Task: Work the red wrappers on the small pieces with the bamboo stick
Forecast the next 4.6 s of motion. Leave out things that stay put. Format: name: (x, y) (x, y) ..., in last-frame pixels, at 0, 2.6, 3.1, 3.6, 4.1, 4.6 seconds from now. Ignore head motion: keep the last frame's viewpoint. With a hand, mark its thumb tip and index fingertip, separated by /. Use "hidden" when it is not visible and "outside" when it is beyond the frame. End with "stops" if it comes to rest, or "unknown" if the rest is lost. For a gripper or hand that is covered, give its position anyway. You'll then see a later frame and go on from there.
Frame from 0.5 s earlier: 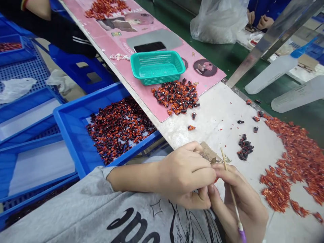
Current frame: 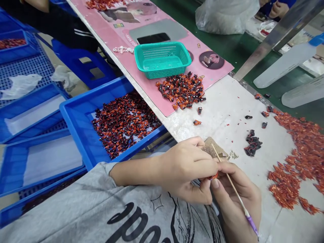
bamboo stick with purple end: (235, 190) hidden hidden outside outside outside
small red and black assembled piece: (211, 177) hidden hidden (154, 85) stops
left hand: (205, 175)/(206, 185) (153, 83)/(155, 84) (160, 75)/(160, 80) outside/(304, 214) outside/(309, 236) (255, 201)/(254, 204)

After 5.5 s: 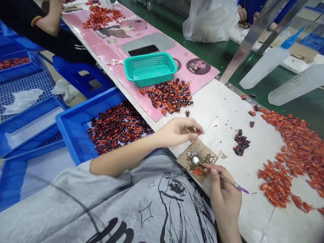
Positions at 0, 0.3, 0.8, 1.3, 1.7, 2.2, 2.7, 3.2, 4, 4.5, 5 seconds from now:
bamboo stick with purple end: (224, 178) (219, 177) (234, 181) (224, 183) (229, 186) (228, 187) (233, 209) (273, 188) (319, 234) (278, 203) (242, 175)
small dark plastic piece: (198, 132) (181, 150) (188, 158) (187, 158) (188, 162) (189, 164) (187, 164) (192, 164) (202, 169) (191, 154) (180, 137)
left hand: (200, 137)/(204, 136) (185, 154)/(186, 152) (190, 158)/(192, 153) (189, 159)/(189, 153) (190, 164)/(193, 156) (191, 167)/(193, 158) (189, 163)/(192, 156) (195, 165)/(193, 159) (205, 170)/(202, 165) (214, 163)/(214, 163) (182, 135)/(183, 132)
right hand: (213, 167)/(204, 167) (205, 164)/(200, 167) (221, 168)/(215, 167) (208, 168)/(200, 167) (214, 173)/(206, 170) (211, 172)/(204, 169) (220, 189)/(204, 175) (263, 178)/(258, 178) (286, 195)/(284, 199) unknown

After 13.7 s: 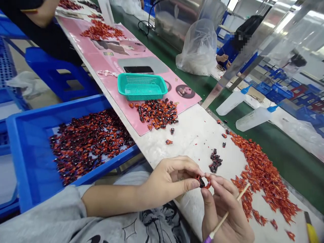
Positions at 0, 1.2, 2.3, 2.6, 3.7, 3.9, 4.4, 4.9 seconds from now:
bamboo stick with purple end: (227, 213) (222, 231) (198, 222) (201, 215) hidden hidden hidden (201, 174)
small dark plastic piece: (201, 182) (195, 196) (182, 217) (186, 202) hidden hidden hidden hidden
small red spiky wrapper: (209, 184) (199, 198) (188, 220) (182, 195) hidden hidden hidden hidden
left hand: (201, 184)/(206, 179) (203, 198)/(199, 201) (183, 219)/(175, 221) (181, 192)/(176, 199) (174, 103)/(168, 104) (190, 123)/(187, 125) (218, 154)/(215, 157) (192, 145)/(197, 148)
right hand: (201, 187)/(211, 182) (198, 196)/(193, 200) (171, 227)/(175, 219) (172, 223)/(179, 210) unknown

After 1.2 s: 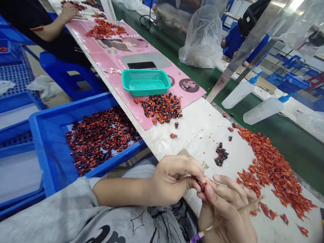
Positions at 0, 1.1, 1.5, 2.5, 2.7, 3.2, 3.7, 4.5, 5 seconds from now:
bamboo stick with purple end: (228, 218) (203, 209) (206, 202) hidden hidden hidden (206, 166) (203, 180) (214, 178)
small dark plastic piece: (200, 184) (187, 203) (190, 189) hidden hidden hidden hidden hidden hidden
small red spiky wrapper: (205, 187) (193, 206) (187, 183) hidden hidden hidden hidden hidden hidden
small dark plastic piece: hidden hidden hidden hidden hidden hidden hidden (170, 149) (174, 157)
left hand: (208, 186)/(204, 189) (188, 204)/(181, 206) (186, 179)/(181, 187) (178, 96)/(171, 98) (194, 117)/(192, 119) (224, 147)/(221, 151) (197, 138)/(201, 141) (175, 152)/(176, 147) (178, 158)/(180, 155)
right hand: (204, 185)/(198, 189) (176, 211)/(180, 206) (177, 208)/(184, 197) unknown

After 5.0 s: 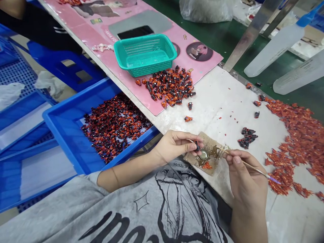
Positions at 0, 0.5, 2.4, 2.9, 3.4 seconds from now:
bamboo stick with purple end: (252, 167) (255, 184) hidden (276, 191) (281, 195)
small dark plastic piece: (197, 146) (205, 156) (204, 155) (210, 161) (234, 179)
left hand: (204, 147)/(203, 142) (212, 160)/(210, 150) (210, 157)/(209, 152) (214, 161)/(212, 157) (245, 186)/(243, 180)
right hand: (232, 155)/(230, 153) (227, 168)/(226, 167) unknown

